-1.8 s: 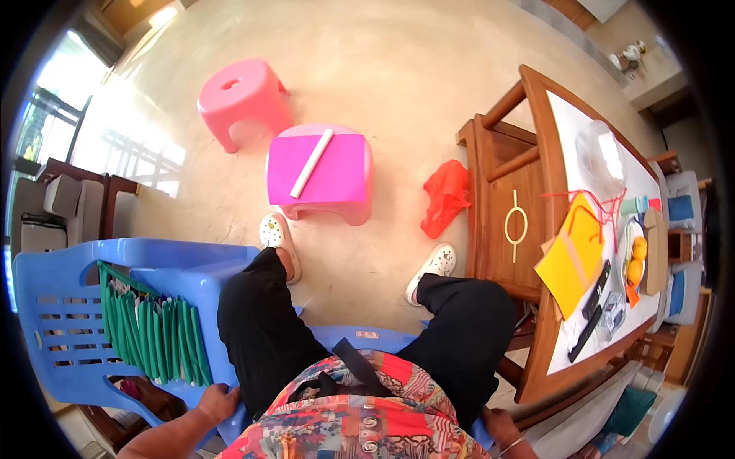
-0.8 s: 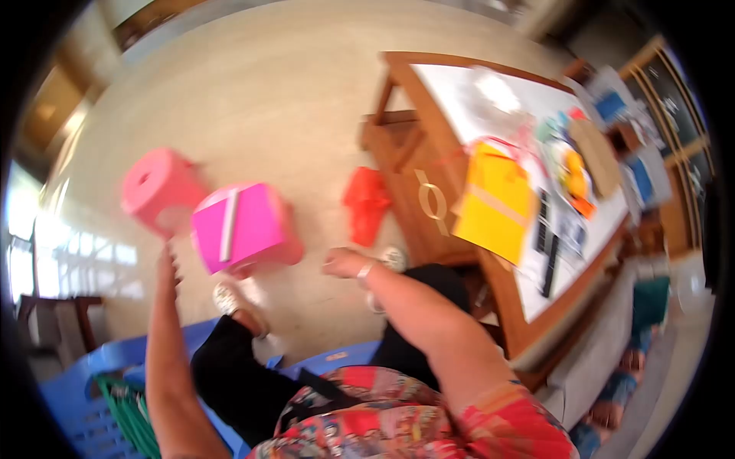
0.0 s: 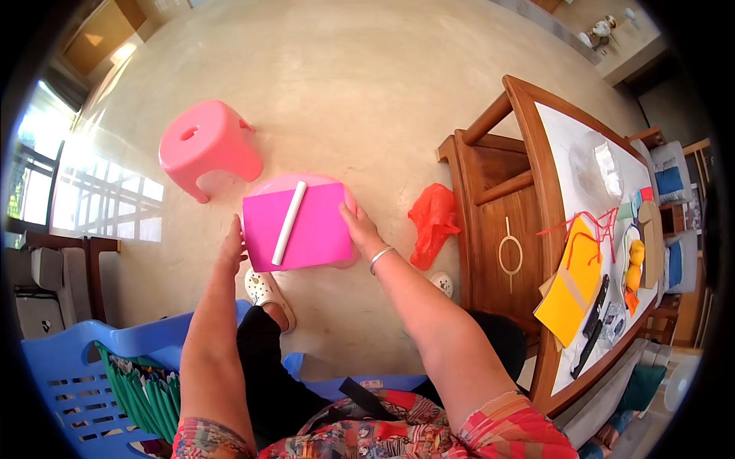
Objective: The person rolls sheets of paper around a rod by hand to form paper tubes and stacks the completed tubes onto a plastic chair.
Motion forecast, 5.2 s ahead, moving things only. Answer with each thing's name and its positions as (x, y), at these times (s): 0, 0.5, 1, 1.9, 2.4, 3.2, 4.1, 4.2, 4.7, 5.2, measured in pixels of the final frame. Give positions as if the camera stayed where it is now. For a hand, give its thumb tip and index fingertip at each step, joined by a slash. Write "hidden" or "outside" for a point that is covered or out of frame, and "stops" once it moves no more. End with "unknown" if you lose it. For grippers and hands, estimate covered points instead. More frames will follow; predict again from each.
white rod: (289, 223) (289, 223) (351, 266) (359, 284) (358, 279) (310, 264) (327, 274) (330, 275) (363, 307) (353, 314)
magenta paper sheet: (299, 227) (299, 227) (299, 227) (299, 227) (299, 227) (359, 277) (360, 274) stops
pink plastic stool: (304, 234) (354, 265) (371, 309) stops
left hand: (237, 214)/(255, 225) (298, 245)/(306, 264) (353, 288)/(339, 274) (344, 308)/(348, 308) (345, 302)/(348, 303) (305, 289)/(298, 278) (320, 298)/(311, 283) (323, 299)/(315, 284) (346, 315)/(348, 301) (333, 304)/(335, 288)
right hand: (342, 204)/(352, 203) (408, 253)/(402, 250) (398, 318)/(399, 310) (577, 369)/(582, 368) (574, 365)/(579, 364) (371, 324)/(378, 317) (379, 317)/(380, 316) (379, 320)/(380, 318) (381, 320)/(380, 315) (382, 312)/(380, 306)

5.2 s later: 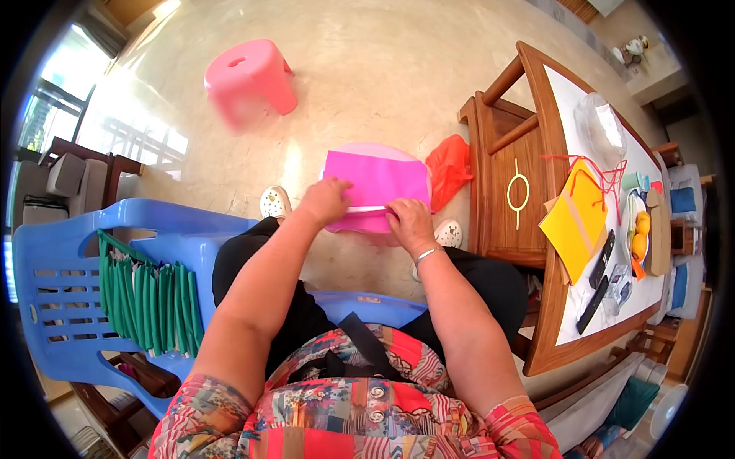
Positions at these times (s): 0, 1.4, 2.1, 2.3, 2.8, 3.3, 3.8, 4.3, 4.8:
left hand: (346, 198)/(350, 186) (328, 202)/(324, 201) (346, 216)/(350, 209) (347, 215)/(353, 205) (346, 214)/(351, 207) (347, 213)/(350, 206) (345, 209)/(349, 205) (346, 202)/(347, 201) (347, 202)/(347, 193)
right hand: (391, 215)/(390, 208) (402, 205)/(403, 202) (400, 204)/(401, 203) (401, 207)/(402, 207) (394, 207)/(399, 204) (390, 225)/(393, 215) (389, 225)/(394, 214) (393, 218)/(396, 208) (394, 212)/(396, 197)

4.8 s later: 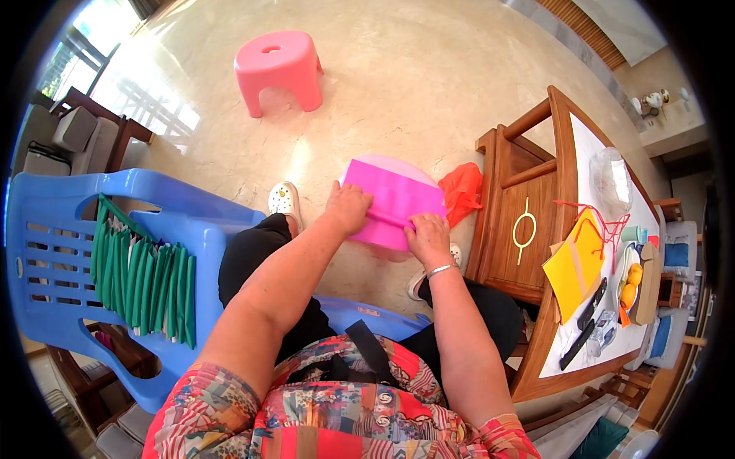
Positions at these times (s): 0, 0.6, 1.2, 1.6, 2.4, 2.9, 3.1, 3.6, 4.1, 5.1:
white rod: hidden hidden (352, 212) (359, 193) (371, 192) (378, 191) (363, 195) (361, 193) (381, 208) (459, 228)
magenta paper sheet: (390, 210) (396, 213) (409, 233) (404, 224) (408, 217) (423, 200) (420, 198) (463, 220) (459, 216) (435, 210)
left hand: (364, 214)/(365, 204) (368, 213)/(367, 197) (378, 214)/(377, 203) (383, 193)/(380, 187) (400, 185)/(398, 197) (388, 176)/(396, 184) (389, 175)/(397, 188) (341, 155)/(351, 164) (346, 184)/(352, 195) (386, 174)/(380, 144)
right hand: (407, 231)/(412, 217) (414, 231)/(416, 222) (428, 244)/(424, 240) (417, 236)/(412, 241) (408, 233)/(419, 220) (442, 223)/(450, 213) (443, 220)/(449, 207) (488, 243)/(490, 229) (450, 238)/(460, 225) (429, 226)/(439, 214)

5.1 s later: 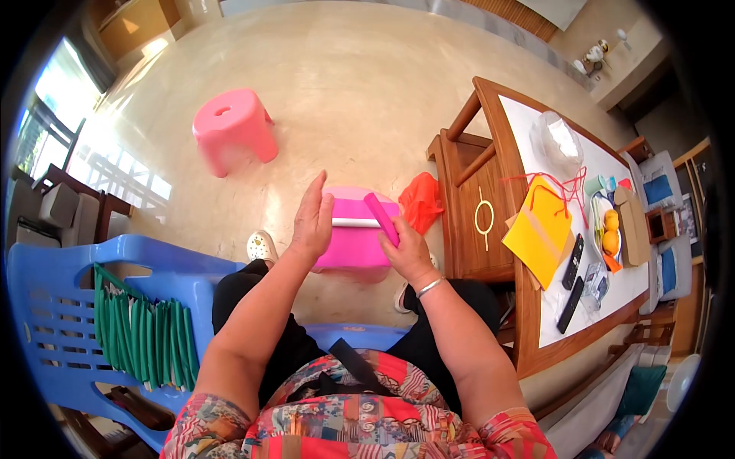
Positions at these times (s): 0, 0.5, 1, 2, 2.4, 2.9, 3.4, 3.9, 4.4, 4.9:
magenta paper sheet: (382, 219) (378, 228) (373, 233) (375, 256) (372, 243) (397, 221) (386, 230) (381, 235) (341, 182) (414, 225)
left hand: (329, 198)/(320, 174) (354, 223)/(362, 197) (354, 218)/(351, 215) (356, 240)/(356, 233) (357, 237)/(359, 229) (369, 229)/(382, 209) (370, 234)/(375, 219) (364, 237)/(365, 228) (270, 170)/(277, 176) (355, 235)/(357, 240)
right hand: (380, 234)/(387, 222) (374, 240)/(381, 226) (372, 244)/(376, 228) (355, 264)/(356, 259) (358, 256)/(357, 250) (376, 227)/(377, 222) (369, 238)/(371, 226) (365, 241)/(366, 226) (397, 221)/(402, 216) (385, 236)/(395, 201)

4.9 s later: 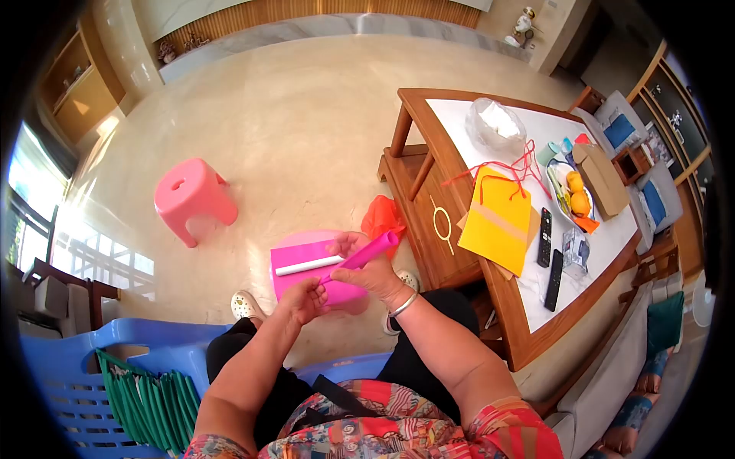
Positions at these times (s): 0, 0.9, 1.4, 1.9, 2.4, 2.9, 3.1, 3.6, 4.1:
magenta paper sheet: (365, 255) (331, 270) (337, 270) (332, 279) (330, 279) (341, 265) (334, 267) (331, 275) (294, 234)
left hand: (317, 277)/(321, 281) (322, 286)/(321, 248) (321, 281)/(320, 253) (317, 283)/(317, 276) (312, 280)/(311, 272) (313, 275)/(323, 257) (316, 277)/(321, 260) (316, 281)/(314, 274) (246, 237)/(248, 238)
right hand: (332, 274)/(336, 239) (319, 285)/(318, 273) (321, 285)/(321, 272) (322, 296)/(319, 282) (320, 291)/(321, 284) (323, 278)/(326, 275) (318, 282)/(320, 276) (320, 288)/(318, 275) (378, 224)/(377, 220)

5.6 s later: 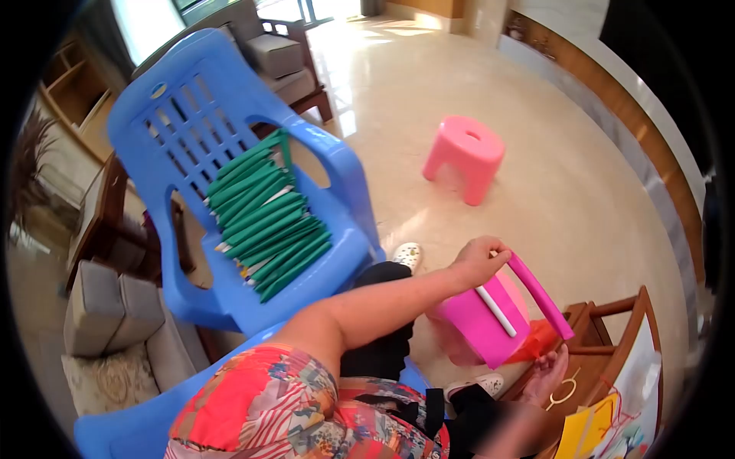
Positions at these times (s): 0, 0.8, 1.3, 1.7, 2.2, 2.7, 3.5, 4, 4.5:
magenta paper sheet: (537, 293) (229, 198) (240, 153) stops
green paper tube: (287, 156) (287, 156) (287, 156) (288, 158) (283, 151) (214, 92) (276, 137) (229, 162) hidden
left hand: (505, 254)/(501, 253) (209, 218)/(211, 224) (266, 147)/(255, 147) (297, 148)/(286, 150) (291, 137)/(282, 144) (224, 91)/(212, 96) (285, 143)/(267, 129) (274, 140)/(263, 133) (300, 127)/(292, 115)
right hand: (563, 353)/(561, 347) (540, 350)/(536, 351) (522, 351)/(519, 353) (510, 343)/(509, 346) (503, 339)/(502, 340) (501, 345)/(500, 346) (492, 348)/(492, 349) (486, 349)/(487, 350) (490, 346)/(492, 347)

